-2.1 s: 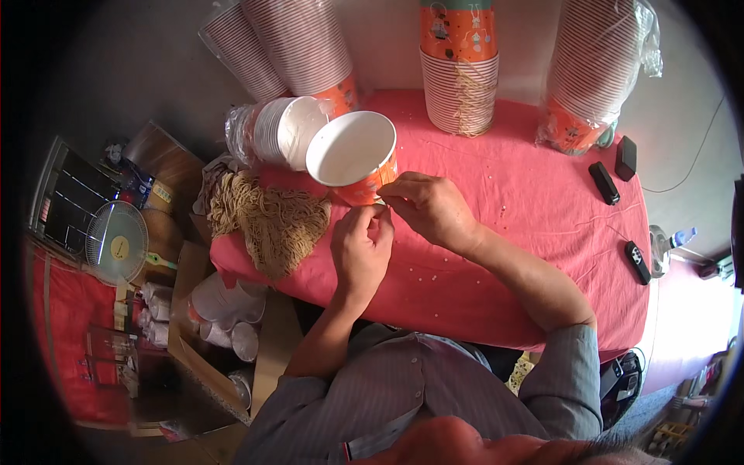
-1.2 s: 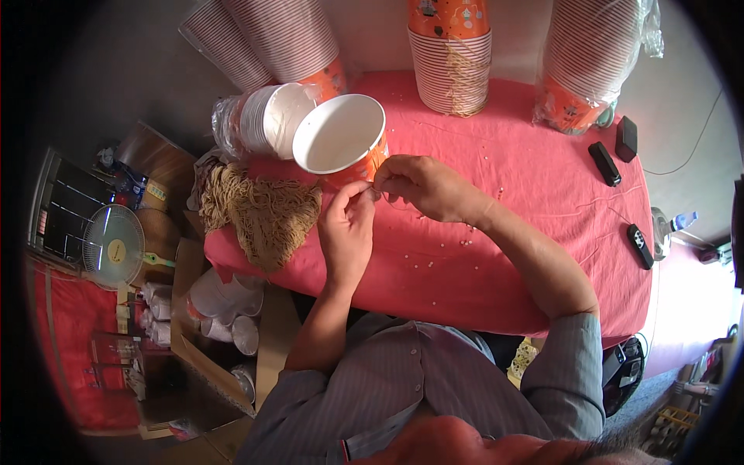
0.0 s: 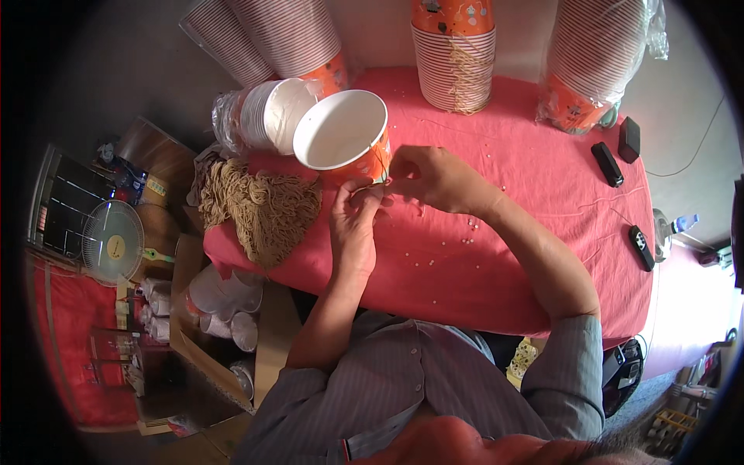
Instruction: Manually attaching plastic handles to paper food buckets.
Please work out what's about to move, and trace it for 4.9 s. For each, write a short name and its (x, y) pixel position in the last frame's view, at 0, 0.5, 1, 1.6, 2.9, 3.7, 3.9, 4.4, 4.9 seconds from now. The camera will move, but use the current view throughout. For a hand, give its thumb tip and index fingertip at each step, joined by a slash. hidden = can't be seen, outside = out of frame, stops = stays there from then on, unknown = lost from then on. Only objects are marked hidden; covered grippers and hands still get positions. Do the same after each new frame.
right hand: (394, 177)/(391, 170) (402, 207)/(406, 210) (401, 198)/(415, 205) (398, 207)/(410, 209) (404, 178)/(399, 170) (397, 170)/(395, 166) (401, 167)/(397, 164) (398, 172)/(399, 168) (398, 169)/(393, 165)

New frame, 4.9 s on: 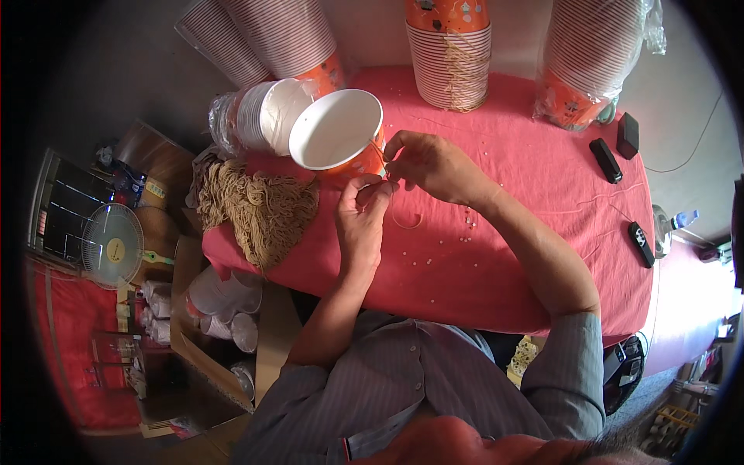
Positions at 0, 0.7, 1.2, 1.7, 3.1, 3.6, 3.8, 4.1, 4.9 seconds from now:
left hand: (386, 188)/(382, 179) (386, 187)/(382, 180) (386, 188)/(382, 181) (386, 188)/(383, 181) (383, 191)/(376, 177) (390, 189)/(380, 178) (391, 187)/(379, 177) (394, 185)/(386, 179) (357, 185)/(351, 168)
right hand: (395, 168)/(391, 163) (395, 179)/(391, 177) (396, 170)/(393, 173) (396, 174)/(398, 174) (393, 171)/(392, 171) (386, 177)/(388, 175) (386, 174)/(387, 173) (387, 170)/(387, 171) (398, 189)/(401, 194)

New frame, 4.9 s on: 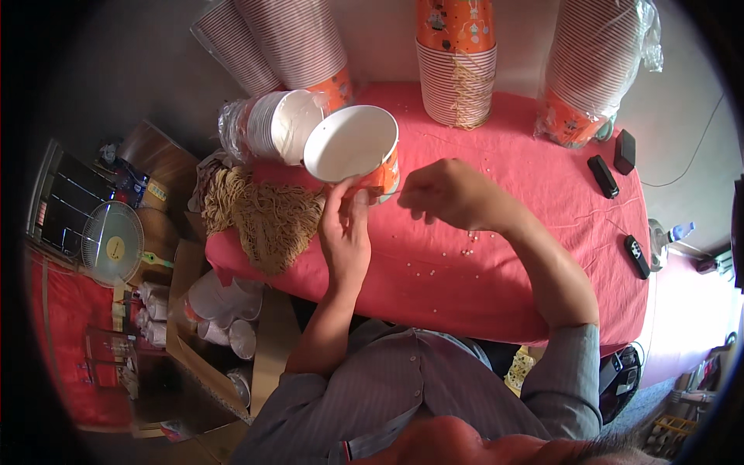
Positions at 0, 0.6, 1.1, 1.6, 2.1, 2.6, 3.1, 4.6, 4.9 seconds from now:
orange paper bucket with white interior: (353, 151) (353, 151) (353, 151) (358, 147) (362, 148) (360, 148) (380, 165) (417, 219) (417, 219)
tan handle string: (393, 192) (407, 167) (404, 168) (446, 161) (456, 156) (465, 138) (441, 191) (382, 206) (383, 206)
left hand: (366, 196)/(360, 180) (394, 182)/(388, 157) (392, 172)/(393, 160) (379, 170)/(379, 165) (384, 170)/(384, 164) (383, 168)/(381, 164) (423, 195)/(420, 171) (374, 205)/(376, 203) (346, 210)/(345, 219)
right hand: (405, 201)/(408, 206) (426, 164)/(420, 166) (419, 175)/(417, 185) (489, 159)/(469, 166) (555, 143)/(501, 130) (592, 99)/(578, 60) (485, 111)/(469, 89) (397, 207)/(390, 200) (399, 208)/(393, 203)

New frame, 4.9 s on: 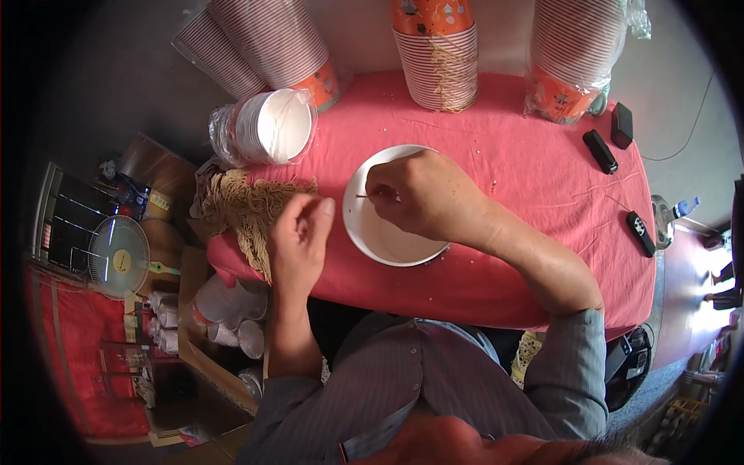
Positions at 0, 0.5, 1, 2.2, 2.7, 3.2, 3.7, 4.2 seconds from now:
orange paper bucket with white interior: (400, 206) (402, 188) (413, 195) (418, 197) (419, 192) (414, 184) (411, 182) (407, 178)
tan handle string: (366, 196) (365, 193) (363, 192) (366, 196) (483, 191) (463, 171) (457, 166) (357, 194)
left hand: (330, 204)/(330, 212) (344, 212)/(338, 228) (353, 216)/(343, 231) (360, 219)/(353, 231) (352, 212)/(347, 196) (351, 209)/(347, 201) (352, 208)/(344, 187) (327, 205)/(326, 200)

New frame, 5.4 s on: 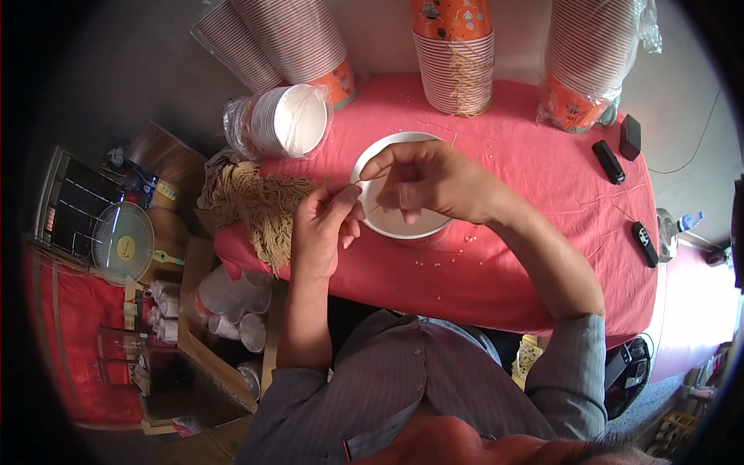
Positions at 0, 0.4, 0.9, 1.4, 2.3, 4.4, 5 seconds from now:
tan handle string: (358, 183) (389, 196) (386, 188) (380, 188) (374, 196) (379, 199) (382, 199)
left hand: (352, 190)/(359, 190) (375, 200)/(375, 197) (366, 201)/(371, 202) (366, 199)/(372, 202) (372, 202)/(378, 195) (367, 204)/(374, 211) (376, 208)/(383, 207)
right hand: (384, 194)/(369, 187) (401, 188)/(379, 175) (412, 170)/(411, 160) (398, 189)/(395, 178) (389, 192)/(385, 187) stops

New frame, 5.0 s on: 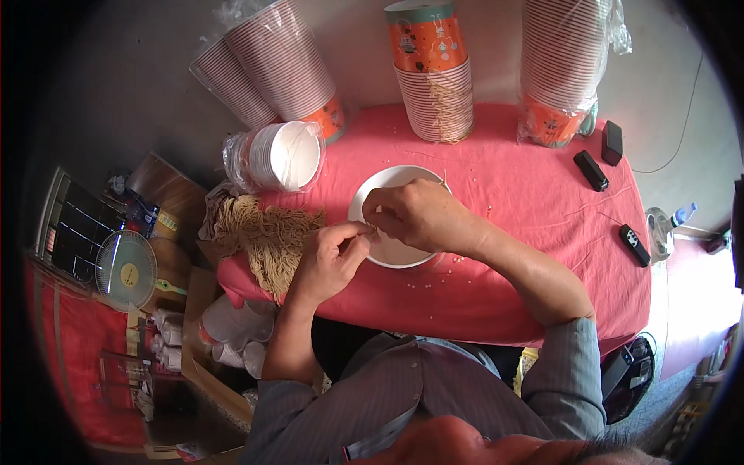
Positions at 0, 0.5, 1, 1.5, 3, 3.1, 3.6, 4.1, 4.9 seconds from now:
tan handle string: (372, 228) (372, 227) (368, 231) (371, 227) (373, 217) (380, 217) (382, 207) (359, 223) (353, 232)
left hand: (366, 236)/(373, 235) (360, 234)/(369, 234) (362, 237)/(368, 247) (363, 233)/(372, 237) (362, 227)/(355, 211) (381, 227)/(376, 208) (366, 218)/(365, 211) (349, 233)/(354, 229) (358, 244)/(356, 234)
right hand: (378, 219)/(377, 216) (387, 229)/(382, 222) (379, 239)/(373, 232) (386, 226)/(381, 222) (393, 208)/(380, 204) (390, 209)/(378, 204) (404, 195)/(403, 189) (385, 212)/(375, 186) (366, 239)/(359, 235)

